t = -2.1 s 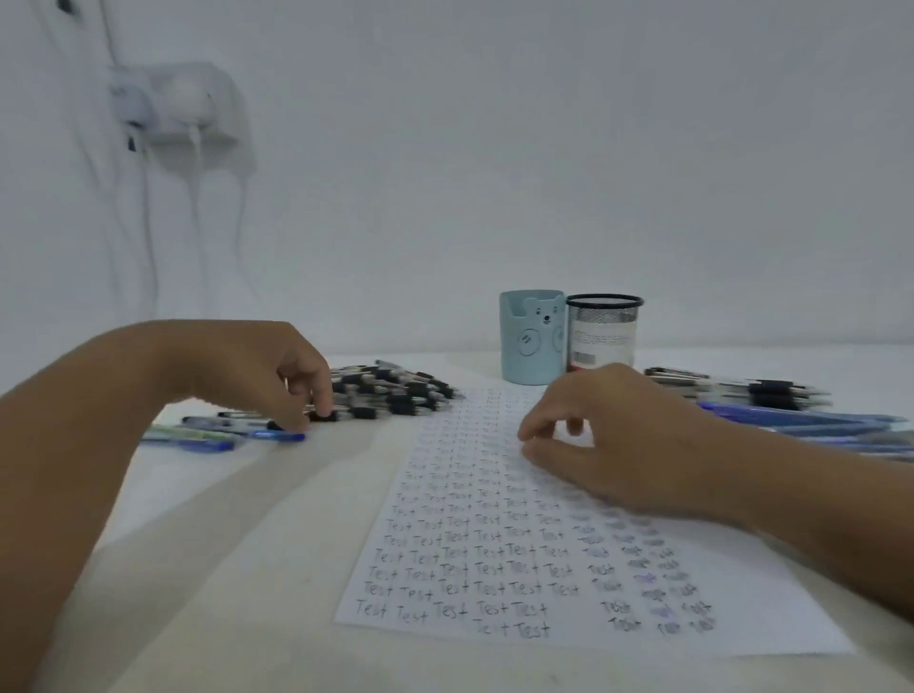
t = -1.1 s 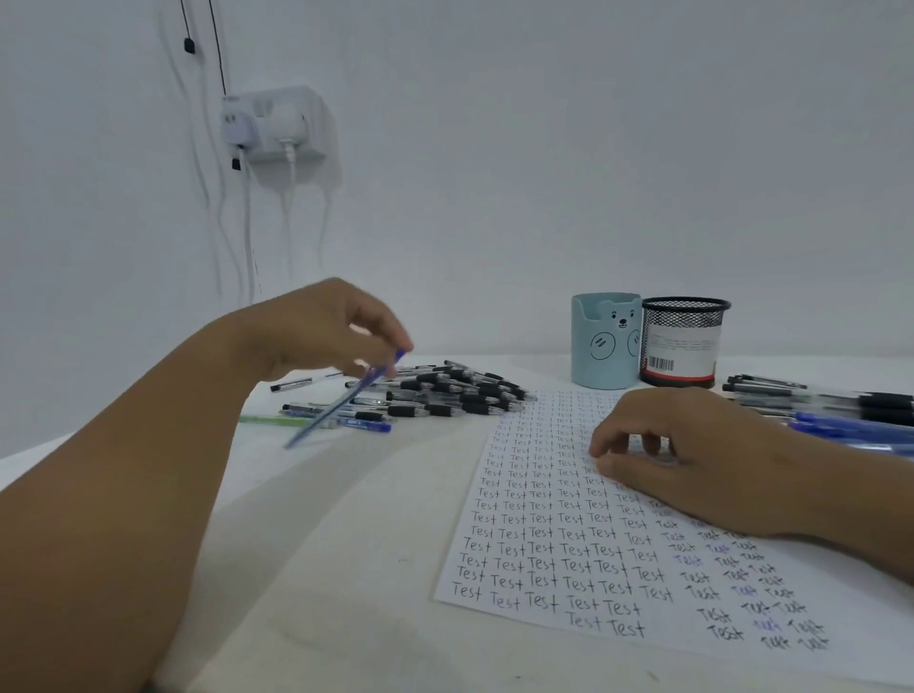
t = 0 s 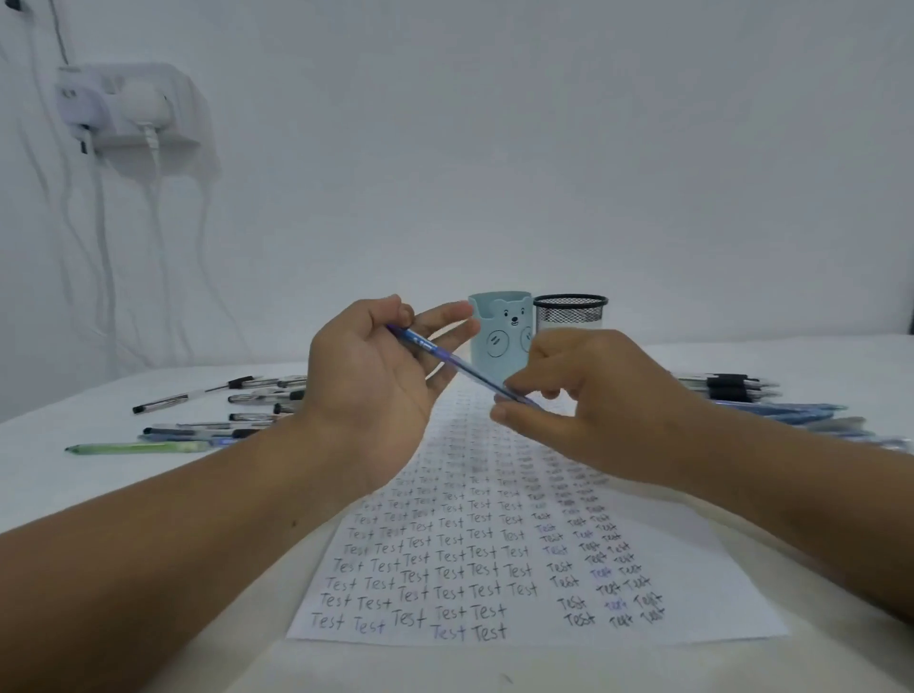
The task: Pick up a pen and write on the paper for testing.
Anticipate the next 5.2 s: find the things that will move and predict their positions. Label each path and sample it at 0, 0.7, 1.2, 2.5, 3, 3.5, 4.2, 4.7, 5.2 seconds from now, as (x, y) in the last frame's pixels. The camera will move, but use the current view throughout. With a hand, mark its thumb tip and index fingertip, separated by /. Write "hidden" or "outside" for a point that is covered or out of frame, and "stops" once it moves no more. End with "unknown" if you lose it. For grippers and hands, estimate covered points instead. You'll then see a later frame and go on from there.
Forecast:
blue retractable pen: (464, 367) (657, 383) (642, 385) (639, 384) (642, 385) (664, 358) (589, 368) (676, 379) (734, 405)
left hand: (407, 304)/(409, 324) (513, 485)/(520, 442) (511, 485)/(519, 444) (512, 486)/(518, 443) (513, 485)/(519, 443) (511, 483)/(520, 442) (512, 483)/(521, 441) (523, 459)/(541, 421) (520, 469)/(538, 425)
right hand: (497, 410)/(493, 406) (551, 442)/(620, 441) (578, 447)/(630, 440) (583, 450)/(635, 434) (582, 445)/(637, 435) (567, 359)/(614, 416) (578, 364)/(566, 371) (651, 377)/(635, 380) (729, 403)/(699, 397)

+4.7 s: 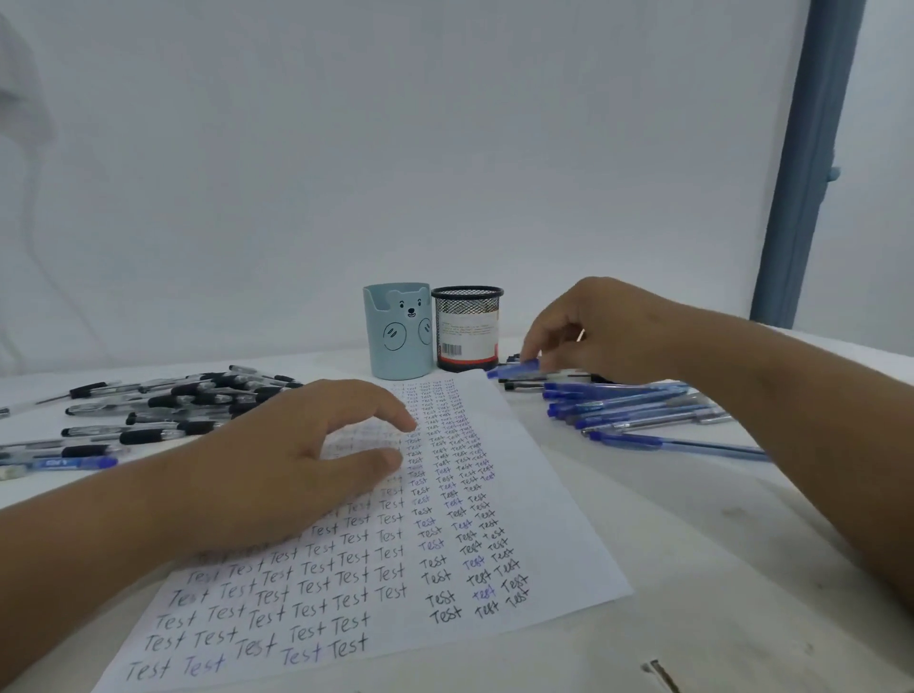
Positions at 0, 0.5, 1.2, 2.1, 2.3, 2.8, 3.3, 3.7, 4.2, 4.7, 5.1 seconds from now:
blue retractable pen: (560, 364) (610, 387) (610, 387) hidden hidden hidden hidden hidden hidden hidden hidden
clear pen with black grip: (50, 453) (50, 453) (128, 432) (298, 313) (352, 339) (360, 367) (471, 369) (487, 390) stops
left hand: (403, 452)/(426, 412) (400, 463)/(423, 416) (174, 424)/(210, 410) (257, 315)/(259, 297) (325, 384)/(326, 377) (360, 412)/(349, 415) (393, 486)/(406, 438) (373, 487)/(390, 447) (375, 486)/(390, 446) (372, 488)/(389, 446) (380, 484)/(390, 443)
right hand: (538, 364)/(522, 367) (604, 384)/(579, 380) (378, 460)/(367, 462) (409, 369)/(384, 368) (448, 317)/(411, 339) (452, 310)/(402, 336) (461, 381)/(458, 384) (439, 439)/(505, 425) (466, 439)/(507, 431) (467, 439)/(507, 428) (469, 443)/(512, 424)

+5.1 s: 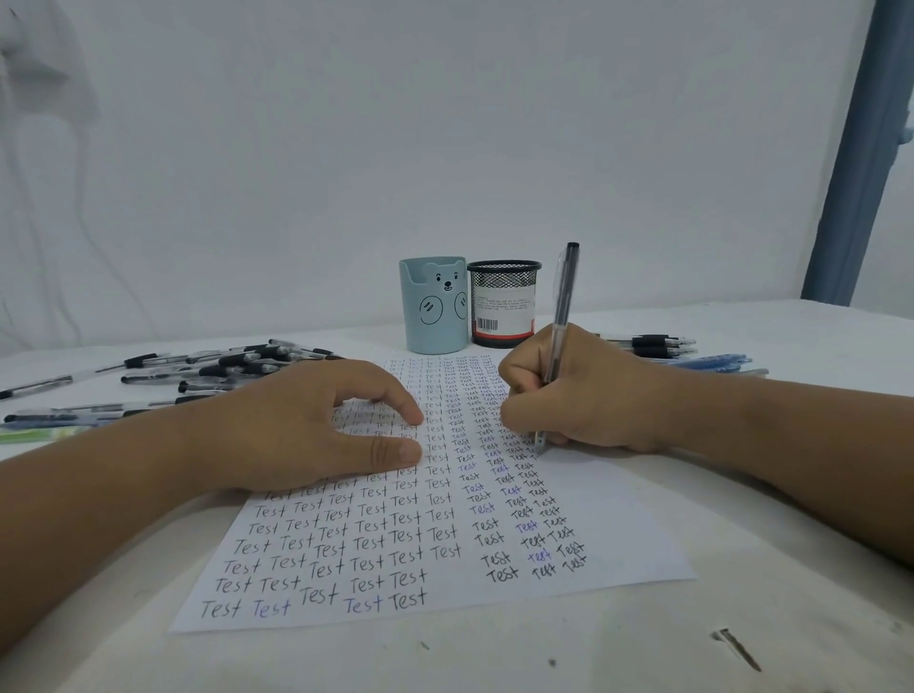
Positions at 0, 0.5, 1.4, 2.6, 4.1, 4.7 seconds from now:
clear pen with black grip: (557, 344) (557, 341) (554, 293) (609, 334) (592, 324) (592, 324)
blue pen with white label: (69, 423) (69, 423) (69, 423) (69, 423) (182, 268) (288, 329)
left hand: (427, 450)/(432, 412) (422, 452)/(432, 413) (422, 452)/(432, 413) (422, 451)/(436, 409) (190, 234)/(194, 228) (237, 271)/(244, 293)
right hand: (511, 414)/(558, 395) (513, 414)/(560, 395) (501, 280)/(524, 319) (608, 332)/(596, 328) (405, 428)/(418, 430) (423, 397)/(408, 360)

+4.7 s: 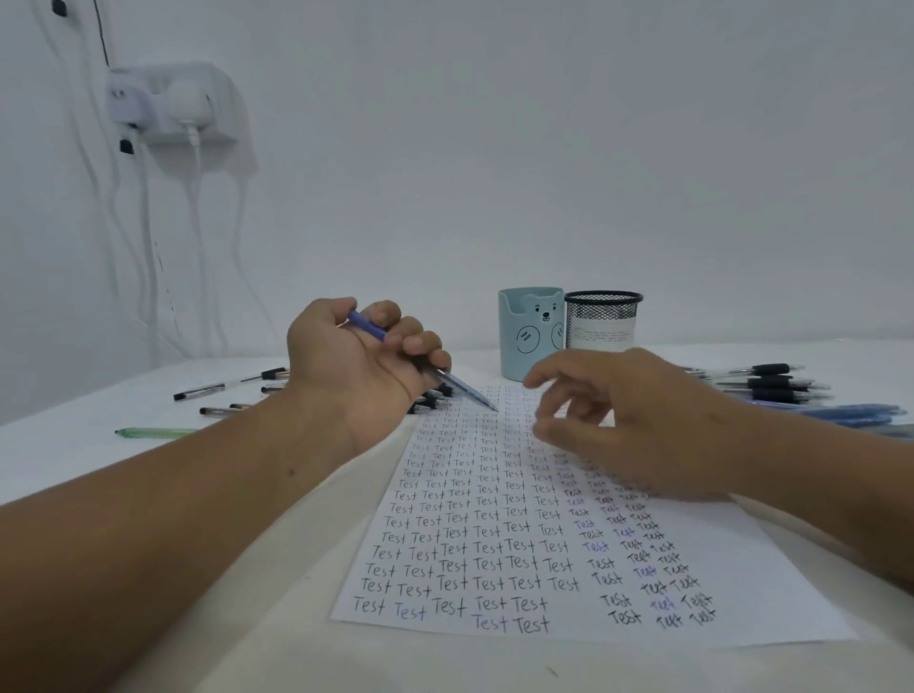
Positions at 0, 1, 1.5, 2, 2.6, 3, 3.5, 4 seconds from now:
blue pen with white label: (421, 360) (700, 395) (684, 398) (689, 395) (688, 394) (686, 395) (685, 391) (664, 331)
left hand: (372, 305)/(380, 325) (542, 482)/(549, 443) stops
right hand: (533, 428)/(516, 390) (598, 457)/(679, 441) (620, 454)/(679, 443) (621, 455)/(682, 437) (622, 456)/(685, 438) (624, 458)/(684, 435) (624, 455)/(684, 435) (634, 317)/(627, 324)

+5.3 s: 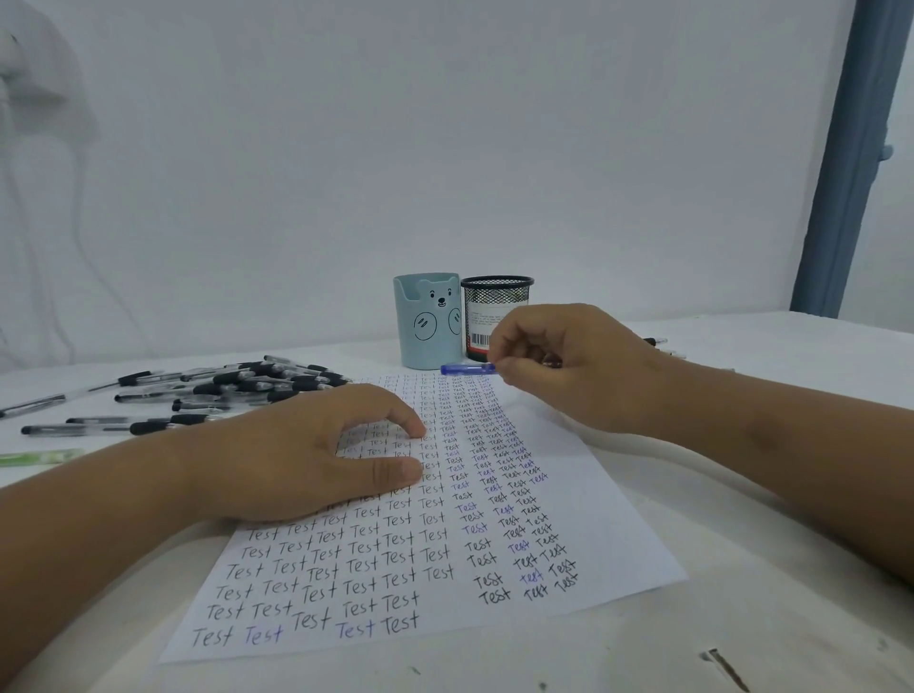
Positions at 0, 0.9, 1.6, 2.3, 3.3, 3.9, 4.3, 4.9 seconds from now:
blue pen with white label: (514, 367) (602, 347) (682, 375) (641, 371) (641, 371) hidden hidden hidden
clear pen with black grip: (106, 429) (106, 429) (106, 429) (175, 417) (333, 310) (418, 333) (429, 321) (550, 356)
left hand: (426, 468)/(438, 428) (424, 448)/(442, 416) (420, 462)/(440, 410) (233, 423)/(256, 414) (265, 288)/(260, 277) (394, 414)/(400, 397) (401, 390)/(409, 381) (422, 472)/(437, 426)
right hand: (505, 365)/(495, 373) (571, 352)/(560, 353) (642, 384)/(609, 378) (417, 438)/(410, 440) (438, 358)/(425, 391) (495, 269)/(434, 324) (516, 252)/(431, 333) (474, 428)/(545, 417)

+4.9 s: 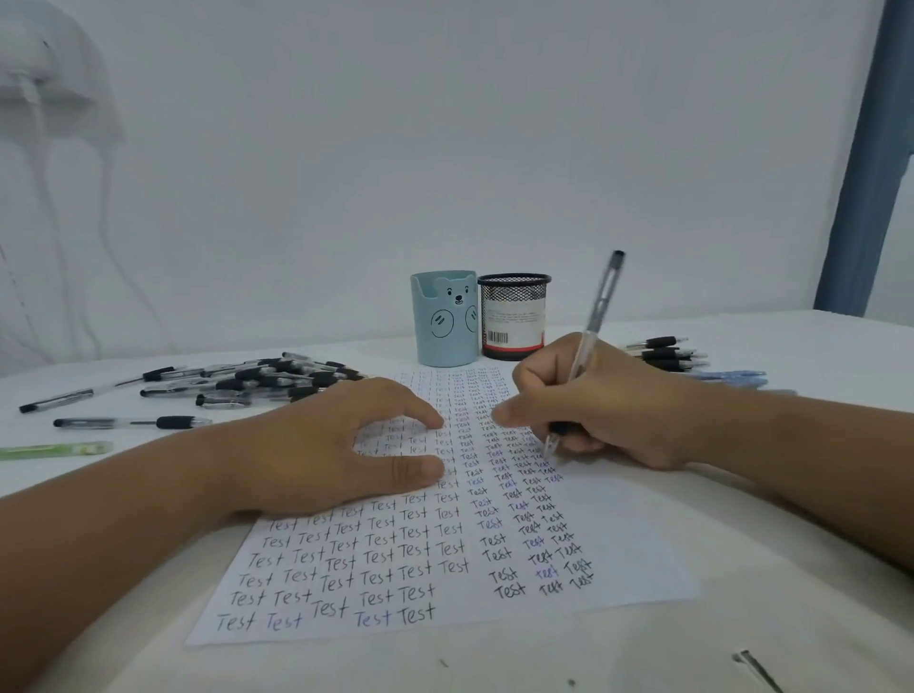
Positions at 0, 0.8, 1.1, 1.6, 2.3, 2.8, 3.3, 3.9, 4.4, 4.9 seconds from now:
clear pen with black grip: (584, 351) (574, 371) (570, 373) (574, 371) (581, 372) (596, 328) (554, 329) (606, 319) (624, 339) (592, 334)
left hand: (444, 468)/(456, 422) (441, 469)/(456, 421) (441, 469)/(456, 421) (441, 469)/(456, 421) (442, 468)/(457, 418) (440, 467)/(457, 420) (442, 466)/(459, 420) (434, 443)/(457, 417) (436, 447)/(455, 418) (414, 418)/(430, 394)
right hand: (494, 425)/(567, 414) (520, 439)/(574, 424) (522, 437)/(571, 419) (525, 439)/(576, 419) (526, 443)/(578, 421) (502, 349)/(562, 393) (512, 337)/(520, 358) (586, 329)/(563, 318) (621, 333)/(601, 334) (567, 325)/(555, 333)

